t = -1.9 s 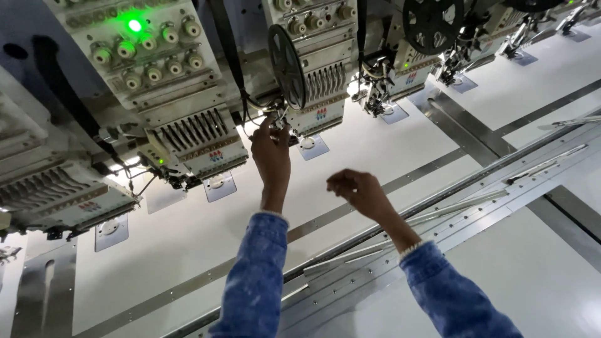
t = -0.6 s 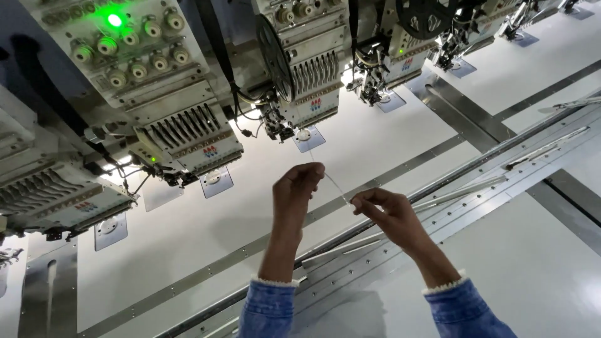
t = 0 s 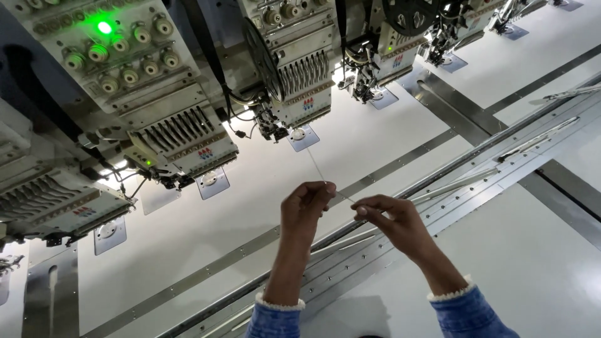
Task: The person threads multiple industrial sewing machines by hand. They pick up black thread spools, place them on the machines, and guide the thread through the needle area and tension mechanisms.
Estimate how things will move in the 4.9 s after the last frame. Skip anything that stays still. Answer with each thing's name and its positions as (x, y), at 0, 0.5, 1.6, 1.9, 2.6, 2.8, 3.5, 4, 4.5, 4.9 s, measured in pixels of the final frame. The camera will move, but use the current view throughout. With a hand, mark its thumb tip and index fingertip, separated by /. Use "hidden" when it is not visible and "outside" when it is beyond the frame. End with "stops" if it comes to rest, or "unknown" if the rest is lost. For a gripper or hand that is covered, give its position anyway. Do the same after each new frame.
thin shiny thread strip: (333, 190) (363, 209) (361, 205) (361, 206) (336, 178) (341, 174) (350, 193) (348, 204) (334, 207) (300, 182)
left hand: (333, 186)/(332, 188) (358, 215)/(359, 210) (358, 213)/(359, 206) (356, 215)/(359, 207) (351, 222)/(367, 209) (357, 211)/(379, 219) (342, 203)/(347, 193) (336, 207)/(339, 200) (328, 204)/(331, 210) (296, 179)/(298, 182)
right hand: (358, 212)/(350, 204) (371, 216)/(366, 209) (367, 211)/(366, 207) (366, 213)/(364, 207) (371, 219)/(370, 225) (362, 253)/(364, 254) (354, 209)/(355, 194) (361, 205)/(358, 211) (346, 212)/(345, 217) (305, 183)/(305, 184)

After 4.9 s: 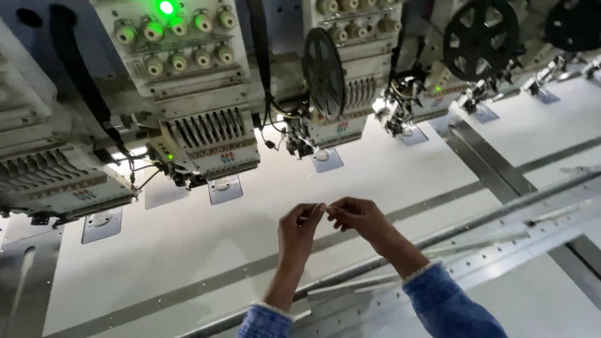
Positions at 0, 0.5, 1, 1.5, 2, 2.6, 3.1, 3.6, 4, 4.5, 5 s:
thin shiny thread strip: (326, 207) (308, 165) (298, 161) (298, 151) stops
left hand: (324, 204)/(323, 207) (292, 173)/(291, 177) (289, 162)/(291, 164) (291, 158)/(293, 160) (290, 157)/(293, 160) (292, 156)/(295, 160) (292, 157)/(295, 161) (293, 155)/(296, 160) (295, 155)/(298, 159) stops
right hand: (330, 209)/(329, 210) (302, 170)/(301, 173) (307, 160)/(306, 163) (303, 162)/(302, 165) (303, 162)/(302, 165) (303, 163)/(302, 165) (301, 162)/(302, 162) stops

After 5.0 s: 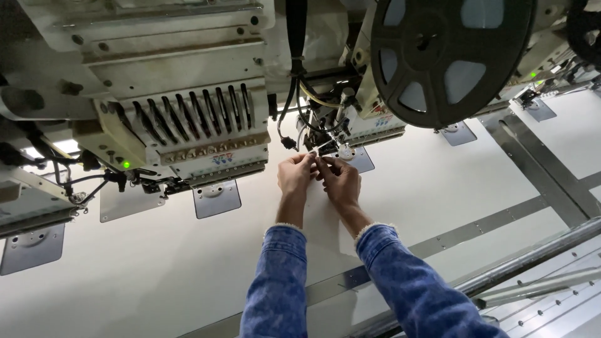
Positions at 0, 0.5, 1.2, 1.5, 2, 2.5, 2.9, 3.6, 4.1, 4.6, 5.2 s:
left hand: (316, 155)/(316, 156) (318, 152)/(317, 155) (317, 155)/(315, 156) (317, 155)/(315, 156) (316, 157)/(314, 157) (316, 161)/(313, 159) (316, 171)/(316, 159) (315, 274)/(315, 254) outside outside outside
right hand: (318, 158)/(321, 159) (327, 159)/(333, 151) (324, 166)/(325, 149) (328, 165)/(331, 148) (330, 165)/(332, 150) (335, 170)/(337, 150) (332, 177)/(334, 148) (338, 273)/(332, 261) outside outside outside

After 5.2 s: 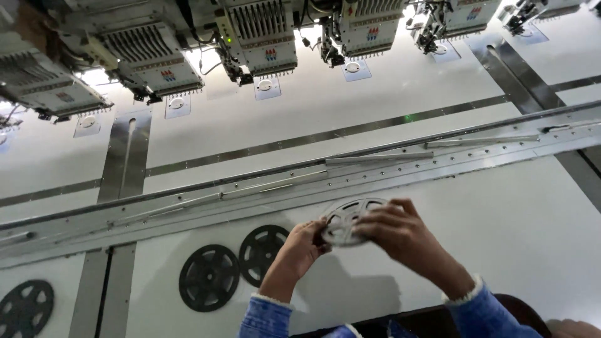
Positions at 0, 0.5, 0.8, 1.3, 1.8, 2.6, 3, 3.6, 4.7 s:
black spoked reel: (355, 222) (366, 212) (351, 219) (325, 220) (292, 194) (178, 19) outside outside outside
thin shiny thread strip: hidden (324, 220) (285, 223) (218, 228) (207, 206) hidden hidden hidden hidden
left hand: (324, 218)/(329, 227) (338, 227)/(332, 215) (329, 225)/(327, 217) (300, 225)/(301, 220) (269, 206)/(268, 200) (181, 21)/(186, 45) outside/(192, 13) outside (201, 65)/(204, 52)
right hand: (363, 241)/(354, 230) (382, 209)/(377, 202) (373, 217)/(370, 196) (350, 210)/(351, 203) (310, 183)/(309, 176) outside outside (247, 64)/(244, 55) (271, 139)/(264, 134)

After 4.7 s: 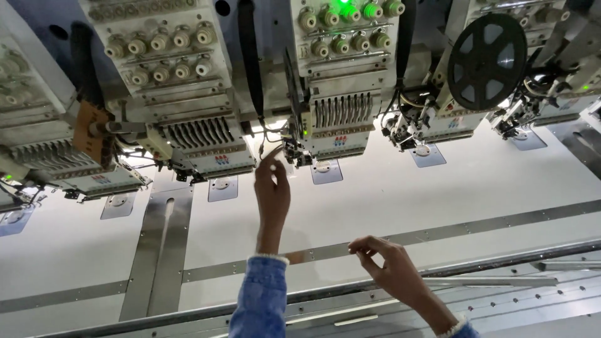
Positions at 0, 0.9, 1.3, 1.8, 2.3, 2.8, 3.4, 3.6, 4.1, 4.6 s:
thin shiny thread strip: hidden (337, 194) (359, 217) (386, 253) (344, 223) (344, 216) (361, 218) (365, 218) (311, 212) (310, 213)
left hand: (276, 164)/(281, 149) (345, 208)/(351, 204) (350, 227)/(340, 219) (388, 258)/(391, 250) (383, 257)/(386, 255) (386, 260)/(387, 258) (387, 273)/(392, 262) (386, 267)/(386, 266) (367, 241)/(367, 239) (367, 247)/(369, 245)
right hand: (357, 257)/(349, 250) (367, 234)/(361, 228) (381, 248)/(375, 245) (394, 257)/(388, 252) (395, 256)/(390, 251) (396, 258)/(391, 254) (392, 262)/(391, 271) (387, 263)/(388, 272) (376, 324)/(375, 331) (380, 251)/(373, 240)

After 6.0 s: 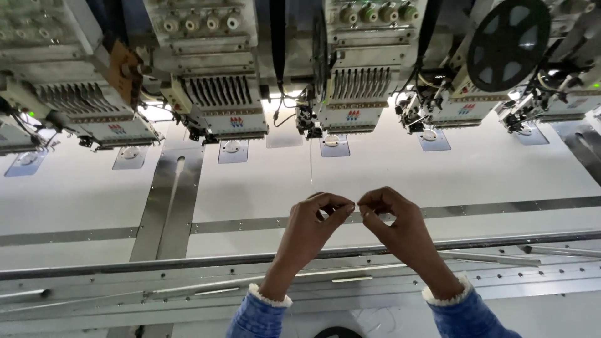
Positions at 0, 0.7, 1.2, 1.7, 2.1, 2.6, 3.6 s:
thin shiny thread strip: (312, 177) (347, 204) (352, 207) (359, 211) (363, 213) (366, 215) (308, 166)
left hand: (350, 208)/(353, 203) (339, 203)/(341, 198) (344, 207)/(347, 202) (357, 212)/(354, 208) (357, 217)/(363, 216) (362, 220)/(365, 218) (373, 188)/(376, 184)
right hand: (362, 210)/(361, 203) (355, 203)/(350, 206) (360, 209)/(359, 205) (365, 216)/(363, 203) (369, 218)/(366, 215) (370, 222)/(371, 219) (350, 332)/(344, 330)

